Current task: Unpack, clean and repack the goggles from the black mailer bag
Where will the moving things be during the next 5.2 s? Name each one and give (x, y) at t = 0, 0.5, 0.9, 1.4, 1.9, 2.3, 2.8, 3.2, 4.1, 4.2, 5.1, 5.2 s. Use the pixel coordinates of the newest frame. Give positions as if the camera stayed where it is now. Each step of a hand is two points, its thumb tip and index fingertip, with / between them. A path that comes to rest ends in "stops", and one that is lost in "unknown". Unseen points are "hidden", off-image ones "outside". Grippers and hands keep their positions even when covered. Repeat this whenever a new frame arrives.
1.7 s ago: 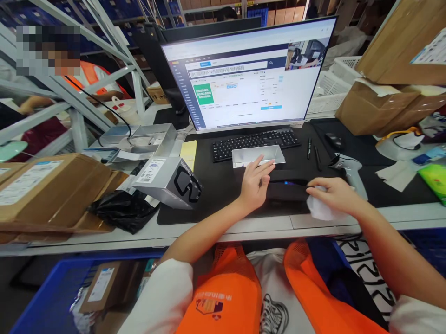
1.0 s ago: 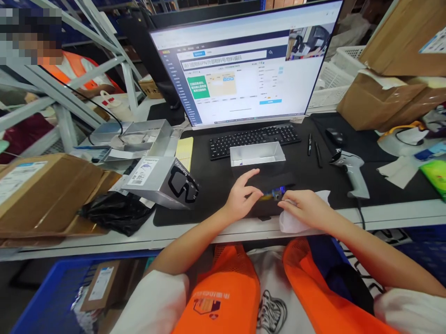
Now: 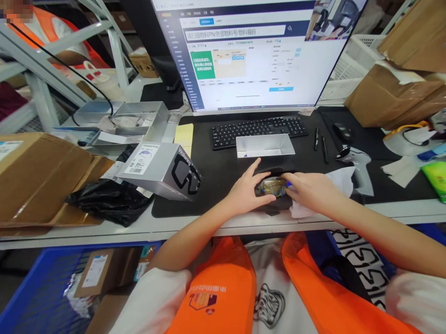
black zippered goggle case: (273, 197) (278, 192) (280, 189) (282, 187) (280, 183) (284, 202) (273, 196) (278, 196) (279, 200) stops
blue mirrored goggles: (274, 187) (281, 179) (287, 171) (324, 151) (376, 106) (386, 104) (365, 114) (359, 116) (362, 125) (365, 126) (330, 141) (330, 141)
white translucent wrapper: (326, 195) (314, 192) (321, 186) (344, 179) (366, 158) (359, 156) (349, 158) (348, 158) (341, 169) (339, 173) (328, 179) (328, 179)
grey pouch with blue drawstring: hidden hidden (269, 176) (282, 172) (289, 150) (301, 137) (299, 133) (298, 131) (298, 130) (285, 142) (278, 176) (278, 176)
left hand: (274, 200)/(271, 174) (275, 196)/(270, 172) (271, 188)/(268, 172) (269, 183)/(268, 173) (274, 172)/(272, 165) (283, 185)/(283, 181) (264, 195)/(275, 174) (272, 194)/(279, 182) (280, 122)/(293, 121) (279, 116)/(279, 134) (308, 158)/(295, 162) (306, 157)/(295, 163)
right hand: (289, 187)/(284, 179) (298, 178)/(293, 169) (303, 172)/(296, 160) (324, 159)/(323, 142) (363, 124)/(356, 106) (369, 124)/(367, 111) (357, 130)/(363, 119) (355, 130)/(358, 120) (337, 141)/(326, 134) (335, 147)/(320, 138) (313, 160)/(300, 151) (313, 160)/(301, 151)

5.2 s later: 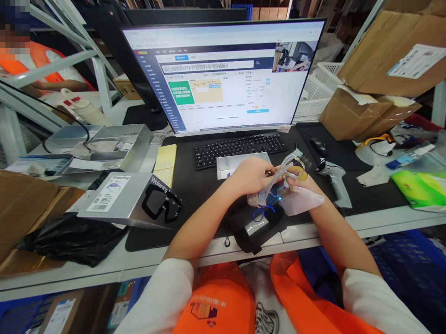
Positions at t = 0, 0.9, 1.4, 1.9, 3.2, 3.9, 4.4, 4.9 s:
black zippered goggle case: (256, 225) (256, 225) (256, 225) (256, 225) (262, 219) (260, 220) (259, 179) (258, 160)
blue mirrored goggles: (284, 178) (283, 177) (319, 149) (309, 150) (294, 156) (295, 156) (307, 149) (319, 142)
white translucent wrapper: (302, 200) (303, 200) (315, 186) (314, 185) (306, 187) (307, 185) (311, 181) (316, 177)
grey pouch with blue drawstring: (258, 198) (256, 198) (237, 193) (249, 296) (245, 256) (235, 235) (227, 218) (231, 178)
clear lens insert frame: hidden hidden (268, 151) (280, 243) hidden hidden hidden hidden
left hand: (282, 178)/(273, 183) (273, 174)/(266, 181) (250, 163)/(247, 170) (264, 258)/(251, 265) (259, 226)/(249, 213) (255, 252)/(246, 228) (239, 209)/(223, 199) (241, 169)/(235, 162)
right hand: (287, 182)/(277, 172) (287, 183)/(276, 171) (316, 158)/(306, 151) (311, 158)/(302, 148) (297, 161)/(294, 151) (299, 160)/(297, 150) unknown

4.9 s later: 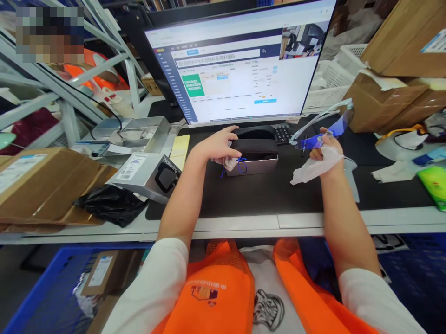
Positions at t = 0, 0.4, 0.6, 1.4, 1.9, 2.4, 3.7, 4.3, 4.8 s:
black zippered goggle case: (252, 144) (252, 147) (253, 148) (251, 154) stops
blue mirrored goggles: (322, 130) (318, 131) (316, 133) (315, 132) (314, 132) (320, 129) (342, 130) (342, 128) (332, 131)
white translucent wrapper: (317, 166) (315, 167) (314, 167) (312, 167) (312, 167) (315, 166) (321, 167) (244, 151) (255, 145)
grey pouch with blue drawstring: (231, 163) (227, 166) (230, 168) (248, 143) (244, 111) (279, 138) (273, 149) stops
left hand: (241, 155)/(237, 149) (237, 160)/(237, 147) (240, 162)/(237, 151) (246, 145)/(242, 131) (232, 116)/(233, 115) (272, 139)/(268, 146) (297, 178)/(303, 156) (224, 141)/(232, 142) (253, 154)/(250, 161)
right hand: (322, 137)/(322, 134) (319, 138)/(319, 133) (316, 139)/(317, 134) (316, 139)/(316, 134) (315, 139)/(318, 135) (321, 137)/(321, 134) (339, 135)/(326, 130) (336, 134)/(330, 131) (329, 137)/(322, 132)

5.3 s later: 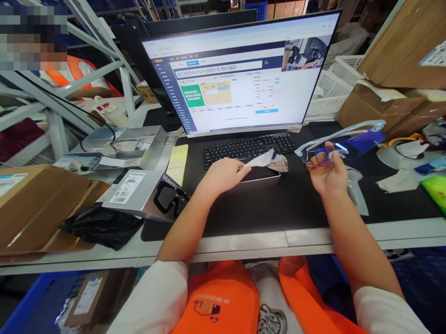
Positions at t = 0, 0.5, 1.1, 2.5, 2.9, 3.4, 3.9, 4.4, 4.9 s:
blue mirrored goggles: (338, 146) (304, 172) (276, 173) (290, 182) (245, 139) (237, 139) (238, 135) (263, 178) (255, 175)
off-white cleaning cloth: (400, 182) (400, 182) (400, 182) (400, 182) (393, 180) outside outside (335, 142) (271, 173)
left hand: (249, 168)/(243, 176) (277, 182)/(274, 185) (265, 180)/(257, 187) (286, 194)/(287, 167) (247, 156)/(236, 130) (237, 150)/(228, 125) (240, 153)/(227, 122) (242, 176)/(257, 151) (244, 173)/(259, 154)
right hand: (336, 153)/(327, 151) (302, 176)/(296, 169) (291, 177)/(294, 159) (317, 171)/(305, 180) (395, 177)/(391, 174) outside outside (353, 126)/(358, 140) (265, 168)/(262, 164)

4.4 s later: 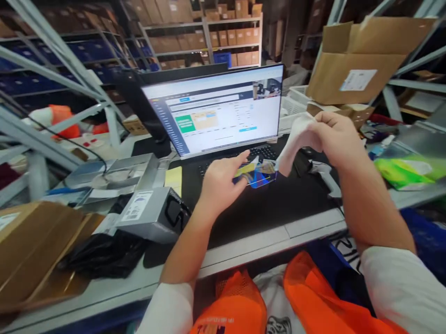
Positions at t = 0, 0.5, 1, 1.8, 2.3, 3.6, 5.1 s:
blue mirrored goggles: (256, 172) (250, 173) (245, 167) (245, 170) (245, 169) (245, 170) (234, 162)
off-white cleaning cloth: (298, 139) (258, 168) (259, 168) (255, 165) (256, 164) (252, 167) (257, 155)
left hand: (240, 174)/(249, 152) (241, 174)/(250, 157) (238, 169)/(240, 157) (238, 167)/(240, 157) (236, 167)/(240, 157) (246, 170)/(245, 159) (217, 162)/(217, 148)
right hand: (305, 128)/(310, 135) (257, 166)/(254, 164) (256, 169)/(260, 179) (256, 167)/(258, 171) (256, 165)/(260, 171) (249, 167)/(253, 175) (253, 154)/(252, 162)

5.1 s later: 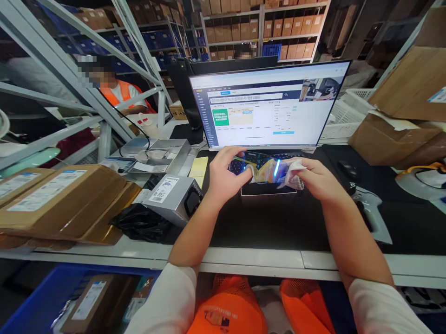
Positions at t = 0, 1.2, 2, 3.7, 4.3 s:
blue mirrored goggles: (263, 170) (257, 160) (268, 167) (271, 160) (269, 160)
off-white cleaning cloth: (293, 173) (277, 183) hidden (277, 177) (281, 176)
left hand: (244, 165)/(247, 151) (249, 161)/(240, 153) (262, 169)/(257, 163) (266, 169)/(259, 163) (260, 166)/(254, 159)
right hand: (287, 166)/(282, 174) (288, 165)/(270, 163) unknown

